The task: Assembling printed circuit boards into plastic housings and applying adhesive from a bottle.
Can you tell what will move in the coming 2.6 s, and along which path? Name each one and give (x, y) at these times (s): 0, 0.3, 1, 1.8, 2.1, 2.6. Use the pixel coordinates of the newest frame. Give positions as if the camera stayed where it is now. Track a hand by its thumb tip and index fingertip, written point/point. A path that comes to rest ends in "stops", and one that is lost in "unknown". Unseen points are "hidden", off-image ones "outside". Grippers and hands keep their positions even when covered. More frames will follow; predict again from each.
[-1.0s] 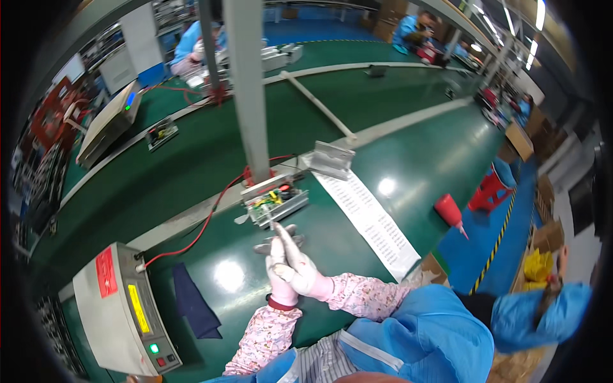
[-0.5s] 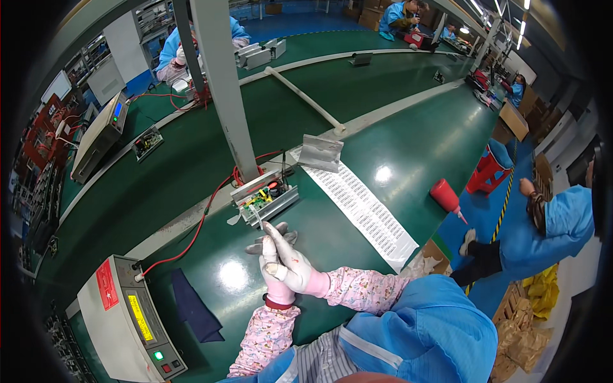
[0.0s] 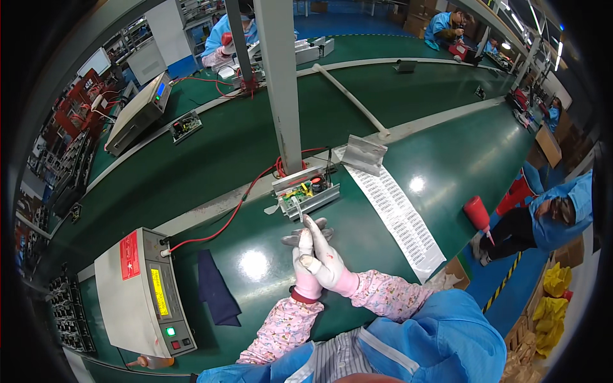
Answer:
thin metal hand tool: (299, 210) (298, 209) (297, 208) (308, 193) (307, 207) (306, 206)
left hand: (309, 240)/(317, 219) (305, 239)/(316, 220) (306, 240)/(318, 222) (319, 260)/(324, 242) (340, 288)/(325, 264) (288, 349)/(287, 323)

